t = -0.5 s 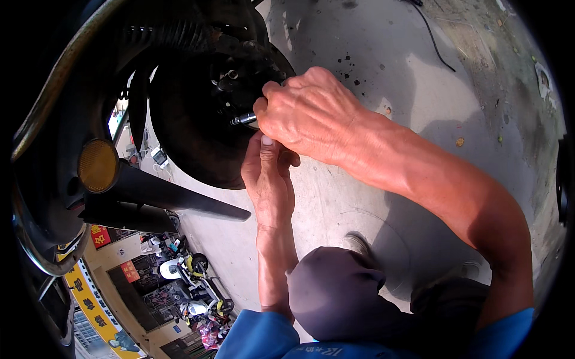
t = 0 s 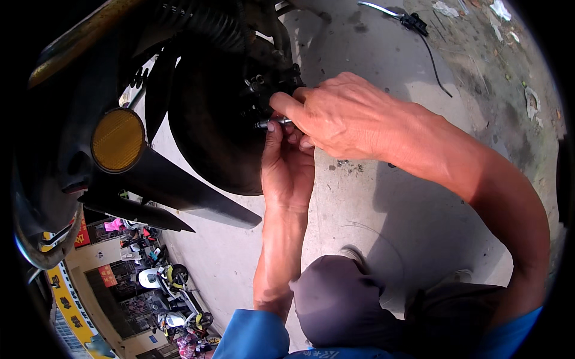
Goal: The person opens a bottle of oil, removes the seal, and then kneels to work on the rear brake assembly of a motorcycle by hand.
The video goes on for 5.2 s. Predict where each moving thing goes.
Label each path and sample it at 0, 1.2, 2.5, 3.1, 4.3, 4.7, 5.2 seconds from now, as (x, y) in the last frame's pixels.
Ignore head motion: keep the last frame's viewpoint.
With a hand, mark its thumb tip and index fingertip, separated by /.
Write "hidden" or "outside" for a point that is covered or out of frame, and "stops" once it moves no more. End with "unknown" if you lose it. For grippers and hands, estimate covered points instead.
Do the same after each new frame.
silver socket wrench: (279, 121) hidden hidden (277, 120) hidden (360, 85) (347, 103)
left hand: (268, 120)/(280, 112) (283, 158)/(277, 145) (276, 136)/(243, 118) (269, 137)/(242, 117) (266, 132)/(246, 117) (262, 128)/(250, 116) (261, 126)/(252, 118)
right hand: (306, 128)/(297, 110) (312, 118)/(319, 116) (307, 133)/(305, 132) (288, 112)/(291, 107) (309, 123)/(301, 123) (380, 108)/(366, 91) (363, 123)/(345, 111)

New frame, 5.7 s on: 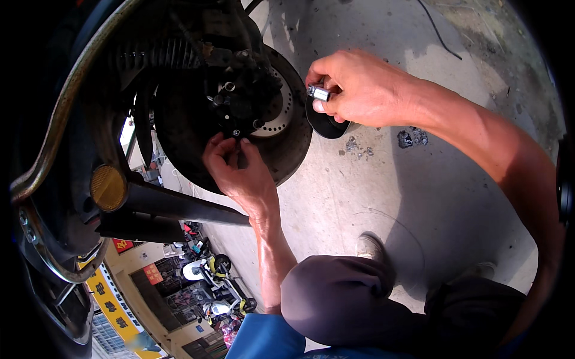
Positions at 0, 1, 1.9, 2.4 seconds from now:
silver socket wrench: (318, 92) (258, 117) (261, 114) (371, 81)
left hand: (245, 142)/(231, 140) (260, 155)/(248, 145) (306, 271)/(286, 273) (332, 204)/(301, 159)
right hand: (320, 98)/(318, 92) (261, 116)/(264, 111) (261, 111)/(271, 121) (360, 82)/(360, 96)

